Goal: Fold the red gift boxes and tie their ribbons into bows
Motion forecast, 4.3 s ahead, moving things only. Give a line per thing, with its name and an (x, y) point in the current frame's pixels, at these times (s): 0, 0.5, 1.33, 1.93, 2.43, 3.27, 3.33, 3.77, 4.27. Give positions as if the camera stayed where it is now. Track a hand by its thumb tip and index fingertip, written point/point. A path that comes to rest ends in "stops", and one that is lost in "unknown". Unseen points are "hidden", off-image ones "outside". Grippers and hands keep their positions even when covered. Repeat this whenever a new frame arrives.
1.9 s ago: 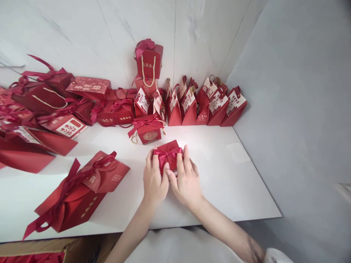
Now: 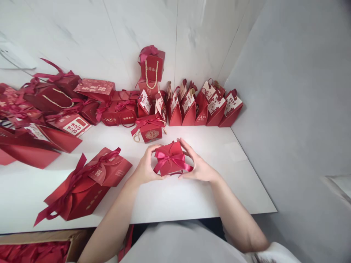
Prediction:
red gift box with cord handles and ribbon bow: (171, 159) (173, 163) (178, 155) (176, 152) (176, 150) (177, 150) (177, 150) (174, 148) (171, 146)
left hand: (168, 175)/(161, 146) (168, 182)/(167, 151) (162, 143)/(172, 134) (168, 149)/(162, 137) (181, 161)/(165, 140) (183, 162)/(166, 140) (183, 162)/(166, 140) (165, 149)/(155, 132) (170, 157)/(159, 130)
right hand: (179, 176)/(181, 139) (183, 177)/(181, 142) (196, 148)/(189, 136) (188, 144)/(187, 141) (182, 153)/(182, 150) (183, 150)/(183, 145) (184, 150)/(184, 144) (194, 131)/(183, 129) (183, 138)/(180, 129)

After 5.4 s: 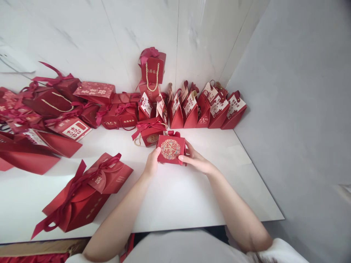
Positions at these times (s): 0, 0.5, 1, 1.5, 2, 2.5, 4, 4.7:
red gift box with cord handles and ribbon bow: (171, 149) (180, 142) (181, 139) (176, 143) (176, 141) (181, 138) (235, 126) (182, 137)
light red petal-top gift box with ribbon: (112, 174) (112, 174) (112, 174) (112, 174) (112, 174) (112, 174) (199, 130) (204, 129)
red petal-top gift box with gold lettering and bow: (76, 204) (76, 204) (76, 204) (76, 204) (76, 204) (76, 204) (178, 131) (182, 121)
left hand: (160, 147)/(167, 150) (156, 145)/(161, 139) (175, 159)/(164, 139) (166, 150)/(162, 138) (157, 147)/(160, 137) (138, 171)/(132, 157) (194, 136)/(199, 124) (177, 154)/(164, 135)

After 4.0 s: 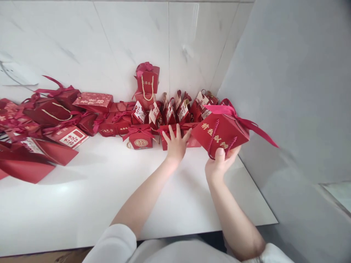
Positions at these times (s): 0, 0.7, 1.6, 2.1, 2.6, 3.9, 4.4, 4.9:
red gift box with cord handles and ribbon bow: (220, 132) (174, 143) (163, 143) (164, 150) (168, 151) (152, 140) (154, 140) (156, 146)
left hand: (188, 142)/(192, 130) (170, 160)/(157, 141) (150, 148)/(161, 144) (146, 145)/(162, 140) (145, 146)/(157, 142) (140, 145)/(161, 142) (141, 145)/(162, 142) (149, 160)/(153, 144)
right hand: (219, 148)/(240, 130) (187, 146)/(179, 141) (176, 158)/(179, 141) (174, 159)/(169, 149) (176, 166)/(189, 137) unknown

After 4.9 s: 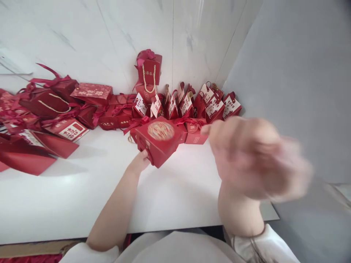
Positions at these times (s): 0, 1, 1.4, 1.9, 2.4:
red gift box with cord handles and ribbon bow: (157, 140) (154, 177) (158, 174) (146, 178) (143, 177)
left hand: (151, 155)/(154, 138) (136, 158)/(141, 146) (158, 160)/(139, 148) (152, 188)/(144, 162) (151, 176)/(127, 150)
right hand: (226, 132)/(212, 146) (172, 205)/(157, 196) (173, 228)/(156, 216) (179, 225)/(161, 209) (176, 210)/(164, 198)

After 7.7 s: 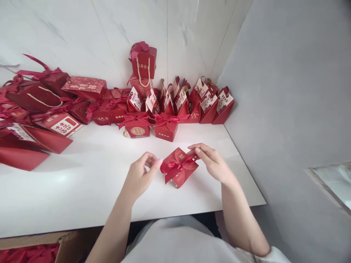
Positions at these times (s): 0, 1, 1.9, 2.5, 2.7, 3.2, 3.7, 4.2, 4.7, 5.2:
light red petal-top gift box with ribbon: (179, 167) (172, 176) (170, 165) (169, 159) (168, 157) (169, 157) (170, 159) (168, 159) (171, 160) (172, 162)
left hand: (161, 161)/(157, 162) (169, 179)/(171, 173) (149, 165)/(146, 168) (117, 159)/(116, 164) (118, 152)/(114, 153) (160, 156)/(157, 148) (162, 154)/(158, 158) (154, 157)/(148, 156) (161, 169)/(166, 161) (160, 168)/(167, 157)
right hand: (196, 150)/(189, 150) (184, 167)/(181, 162) (189, 156)/(190, 153) (229, 149)/(231, 148) (229, 143)/(229, 142) (186, 151)/(181, 146) (180, 159)/(182, 160) (181, 155)/(183, 154) (182, 154)/(189, 158) (180, 146)/(188, 155)

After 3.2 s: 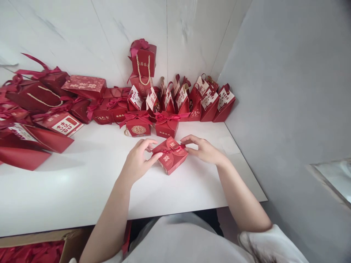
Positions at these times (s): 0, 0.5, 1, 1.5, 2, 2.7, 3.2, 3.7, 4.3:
left hand: (161, 153)/(159, 146) (164, 151)/(159, 156) (156, 155)/(150, 154) (163, 166)/(168, 158) (162, 166)/(169, 154) (163, 154)/(159, 163) (164, 156)/(158, 166) (162, 158)/(163, 162) (153, 152)/(148, 163)
right hand: (187, 148)/(182, 144) (182, 157)/(184, 158) (183, 152)/(185, 151) (184, 151)/(190, 155) (182, 144)/(189, 153) (183, 155)/(181, 157) (187, 157)/(190, 161) (182, 161)/(182, 159) (190, 151)/(191, 150)

